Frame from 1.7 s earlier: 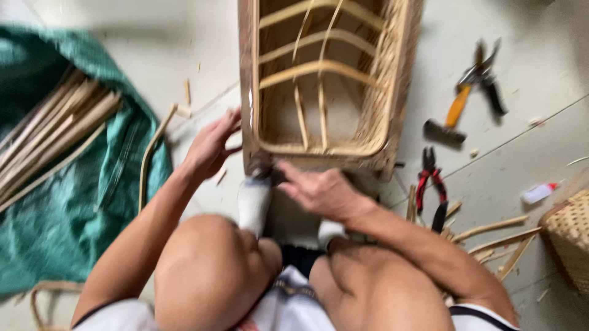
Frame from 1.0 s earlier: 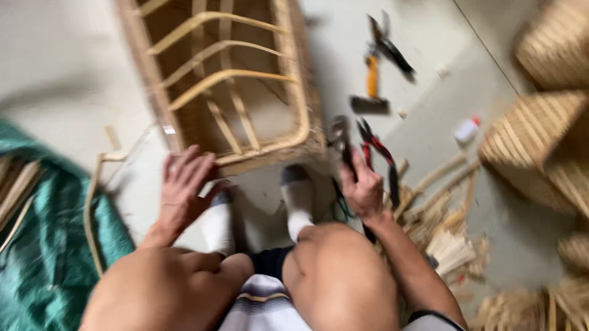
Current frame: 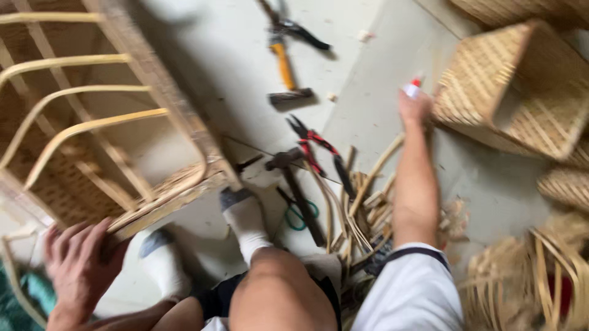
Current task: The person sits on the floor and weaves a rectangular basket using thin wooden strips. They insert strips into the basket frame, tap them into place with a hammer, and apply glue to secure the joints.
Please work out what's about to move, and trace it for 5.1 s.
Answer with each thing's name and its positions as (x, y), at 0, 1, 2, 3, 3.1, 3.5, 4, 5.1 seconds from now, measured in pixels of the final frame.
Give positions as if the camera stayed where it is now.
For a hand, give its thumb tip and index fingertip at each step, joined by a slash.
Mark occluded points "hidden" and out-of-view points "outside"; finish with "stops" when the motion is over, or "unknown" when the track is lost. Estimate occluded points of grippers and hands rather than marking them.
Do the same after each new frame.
woven basket in wooden mold frame: (87, 110) (75, 133) (74, 129) (83, 123) (83, 123) (85, 119) (81, 117) (92, 116)
small glue bottle with red cap: (412, 89) outside outside outside outside outside outside (40, 51)
left hand: (126, 239)/(108, 221) outside outside outside outside outside outside outside
right hand: (400, 83)/(413, 89) outside outside (5, 14)/outside (5, 10)/outside outside outside (91, 42)/(122, 58)

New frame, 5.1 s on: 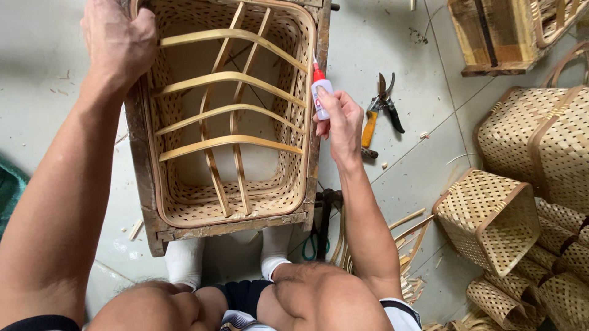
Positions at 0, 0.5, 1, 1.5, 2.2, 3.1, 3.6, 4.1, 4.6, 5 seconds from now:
woven basket in wooden mold frame: (230, 112) (231, 109) (233, 114) (236, 122) (240, 137) (239, 150) (240, 150) (235, 152) (229, 153) (226, 151)
small glue bottle with red cap: (321, 95) (318, 127) (315, 154) (317, 167) (317, 206) (324, 230) (314, 229) (301, 232) (285, 233) (273, 235)
left hand: (137, 17)/(128, 7) (133, 9)/(140, 29) (140, 20)/(146, 37) unknown
right hand: (324, 90)/(322, 103) (317, 127)/(317, 136) (314, 154)/(314, 160) (318, 169)/(317, 176) (317, 207)/(316, 212) (324, 241)/(332, 221) (318, 235)/(319, 218) (305, 240)/(306, 223) (291, 240)/(288, 223) (278, 242)/(274, 224)

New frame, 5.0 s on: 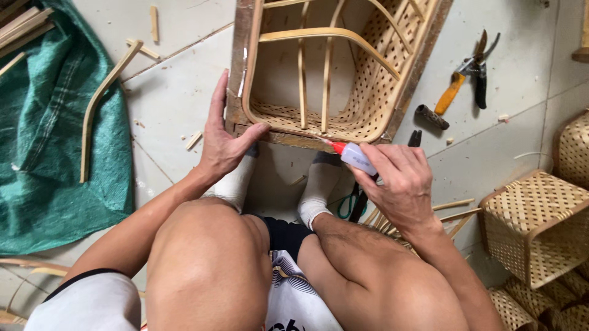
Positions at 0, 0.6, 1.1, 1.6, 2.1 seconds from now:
woven basket in wooden mold frame: (331, 51) (332, 47) (325, 41) (328, 32) (330, 31)
small glue bottle with red cap: (355, 156) (320, 145) (298, 141) (270, 65) (237, 60)
left hand: (265, 126)/(224, 70) (230, 107)/(219, 75) (221, 108)/(214, 77) stops
right hand: (356, 166)/(364, 144) (326, 157)/(328, 133) (306, 153)/(307, 129) (287, 60)/(270, 41) (253, 45)/(233, 32)

